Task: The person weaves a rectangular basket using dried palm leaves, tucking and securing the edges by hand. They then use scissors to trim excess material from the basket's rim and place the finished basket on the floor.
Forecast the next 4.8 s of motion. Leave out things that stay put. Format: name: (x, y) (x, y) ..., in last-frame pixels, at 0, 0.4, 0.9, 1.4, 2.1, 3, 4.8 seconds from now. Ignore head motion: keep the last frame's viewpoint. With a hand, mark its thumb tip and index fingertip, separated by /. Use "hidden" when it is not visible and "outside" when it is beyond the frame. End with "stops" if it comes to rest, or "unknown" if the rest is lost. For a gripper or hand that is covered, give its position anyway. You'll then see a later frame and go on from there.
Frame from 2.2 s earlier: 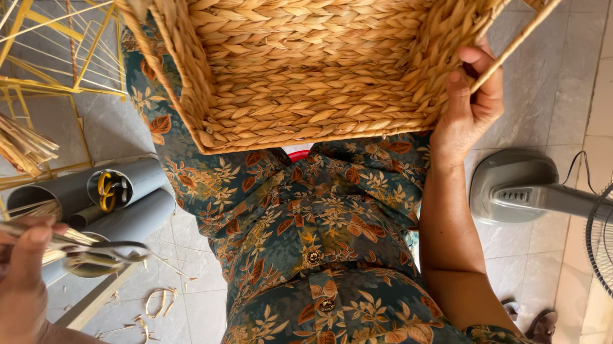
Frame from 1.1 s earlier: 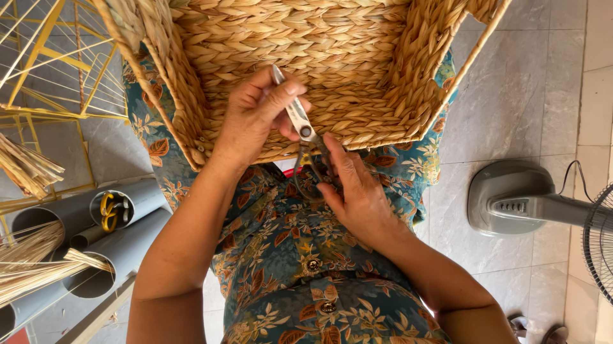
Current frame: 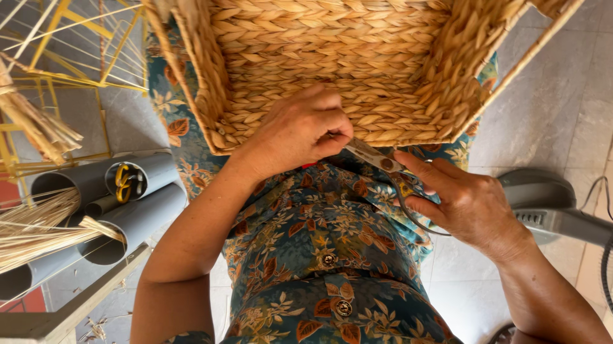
rectangular woven basket: (330, 59) (330, 59) (330, 59) (325, 21) (334, 11) hidden hidden
large metal scissors: (390, 166) (391, 162) (425, 138) (466, 127) (508, 82) (513, 82) (408, 189)
left hand: (346, 139)/(338, 137) (339, 123)/(332, 118) (144, 82)/(53, 54) (217, 76)/(205, 43) (219, 60)/(214, 32) unknown
right hand: (406, 204)/(401, 154) (409, 199)/(404, 155) (411, 161)/(432, 120) (440, 145)/(465, 110) (475, 103)/(504, 69) (477, 104)/(527, 67) (398, 209)/(389, 186)

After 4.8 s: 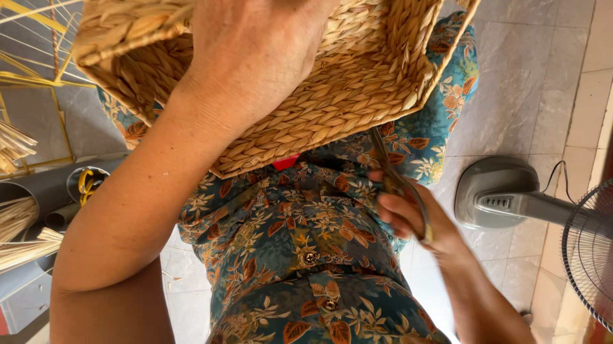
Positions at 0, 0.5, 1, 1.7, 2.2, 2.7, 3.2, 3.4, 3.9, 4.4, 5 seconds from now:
rectangular woven basket: hidden hidden (327, 63) (327, 63) (287, 56) (288, 53) (295, 50) (300, 47) (295, 36) (309, 41) outside
large metal scissors: (393, 180) (400, 139) (403, 137) (409, 135) (406, 135) (397, 135) (423, 125) (420, 125) (416, 127) (420, 133) (443, 124)
right hand: (384, 200)/(374, 178) (420, 170)/(409, 135) (420, 162)/(408, 134) (434, 168)/(417, 141) (434, 167)/(416, 140) (411, 165)/(399, 134) (437, 162)/(434, 124) (430, 164)/(430, 128) (427, 164)/(425, 126) (417, 163)/(426, 124) (419, 151)/(433, 110)

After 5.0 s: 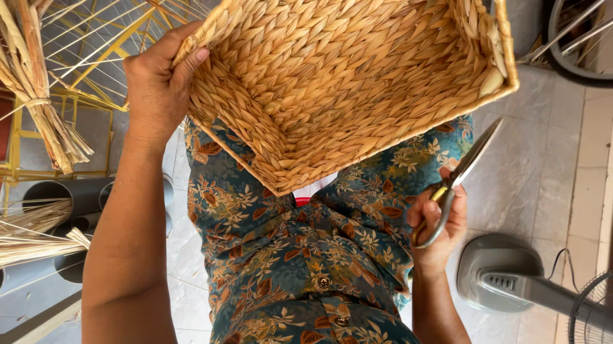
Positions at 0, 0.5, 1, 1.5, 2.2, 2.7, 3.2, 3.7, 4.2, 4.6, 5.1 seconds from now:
rectangular woven basket: (345, 72) (351, 55) (393, 51) (390, 57) (392, 55) (379, 91) (391, 86) (402, 75) stops
large metal scissors: (450, 183) (426, 134) (450, 118) (450, 113) (467, 86) (489, 49) (491, 49) (363, 109) (356, 108) (355, 106) (339, 109)
left hand: (207, 48)/(201, 24) (224, 68)/(213, 41) (304, 110)/(305, 75) (337, 123)/(337, 86) (309, 139)/(297, 122) (333, 176)/(334, 169) (298, 53)/(300, 26) (299, 54)/(302, 29) (300, 57)/(304, 32) stops
right hand: (428, 202)/(443, 172) (416, 152)/(425, 117) (424, 110)/(447, 82) (430, 106)/(436, 81) (434, 99)/(463, 71) (473, 81)/(496, 45) (475, 75)/(510, 38) (361, 136)/(368, 102) (353, 133)/(361, 102) (353, 131)/(360, 100) (341, 133)/(344, 107)

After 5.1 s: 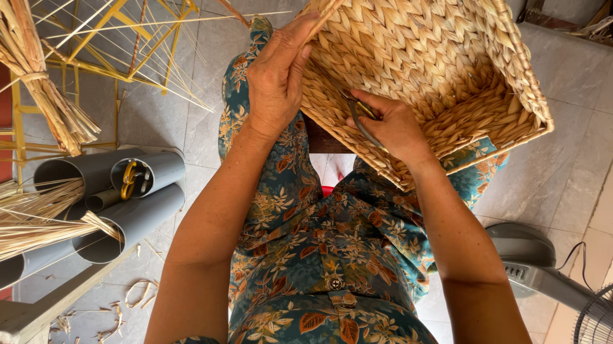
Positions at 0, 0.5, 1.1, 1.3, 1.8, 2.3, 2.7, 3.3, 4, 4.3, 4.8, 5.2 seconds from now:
rectangular woven basket: (421, 67) (409, 68) (418, 71) (424, 74) (414, 80) (413, 78) (410, 85) (410, 85) (395, 84) stops
large metal scissors: (348, 96) (341, 91) (376, 129) (370, 135) (356, 132) (350, 132) (348, 129) (345, 134) (341, 120) (338, 116) (337, 116) (350, 129)
left hand: (309, 43)/(315, 16) (310, 43)/(315, 17) (315, 57)/(319, 41) (310, 64)/(307, 54) (281, 75)/(276, 72) (277, 89)/(269, 75) (319, 80)/(329, 69) (305, 103)/(311, 102) (307, 94)/(311, 95) (307, 92)/(311, 93) (310, 94)/(313, 96) (312, 84)/(317, 83)
right hand: (349, 123)/(354, 93) (342, 115)/(348, 91) (375, 154)/(379, 123) (367, 158)/(373, 129) (358, 159)/(359, 128) (356, 159)/(355, 128) (356, 157)/(352, 127) (352, 161)/(351, 132) (346, 147)/(344, 117) (342, 146)/(339, 113) (344, 145)/(339, 113) (359, 154)/(351, 123)

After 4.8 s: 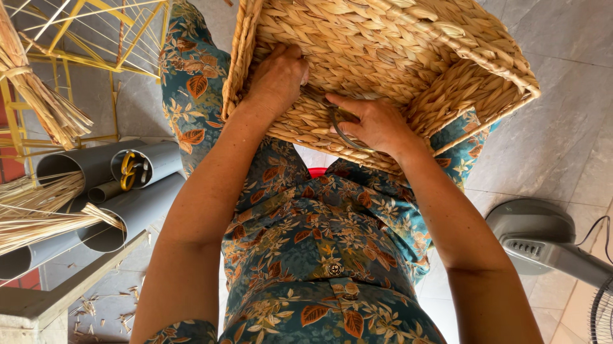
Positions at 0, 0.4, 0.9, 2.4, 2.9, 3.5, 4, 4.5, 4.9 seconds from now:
rectangular woven basket: (374, 62) (377, 65) (374, 71) (373, 54) (354, 38) (378, 30) (370, 25) (372, 56) (382, 84)
large metal scissors: (326, 101) (339, 115) (368, 121) (375, 132) (404, 115) (414, 104) (404, 102) (400, 114) (433, 124)
left hand: (296, 79)/(300, 81) (298, 69)/(302, 68) (318, 89)/(330, 90) (293, 73)/(307, 60) (175, 174)/(170, 166) (202, 225)/(205, 217) (240, 237)/(241, 227) (236, 221)/(229, 206) (187, 162)/(177, 145)
right hand: (335, 133)/(327, 98) (350, 141)/(341, 108) (373, 145)/(370, 115) (366, 160)/(384, 129) (393, 134)/(401, 108) (400, 122)/(413, 100) (393, 126)/(398, 102) (386, 135)/(392, 106) (420, 151)/(428, 118)

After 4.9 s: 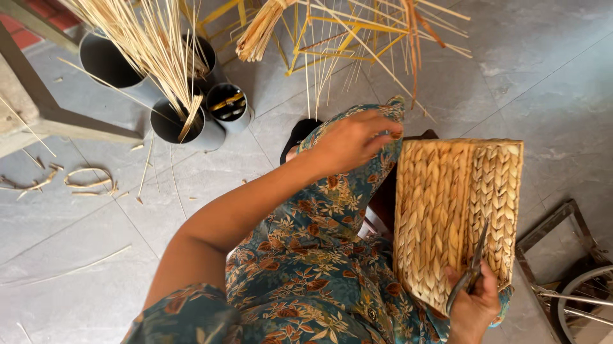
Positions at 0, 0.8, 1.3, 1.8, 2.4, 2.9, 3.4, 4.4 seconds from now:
rectangular woven basket: (458, 220) (454, 210) (463, 205) (475, 201) hidden outside (146, 161) outside
large metal scissors: (475, 266) (471, 287) (467, 273) (501, 262) (555, 245) (505, 180) (439, 90) (407, 92)
left hand: (385, 142)/(394, 131) (520, 123)/(468, 119) (510, 127)/(490, 109) (549, 150)/(552, 128) (237, 85)/(175, 82) (78, 153)/(75, 132) (132, 152)/(139, 149) outside
right hand: (450, 272)/(476, 260) (444, 286)/(464, 268) (440, 273)/(456, 253) (455, 252)/(471, 238) (513, 237)/(531, 231) (474, 182)/(491, 168) (410, 102)/(422, 76) (387, 107)/(393, 91)

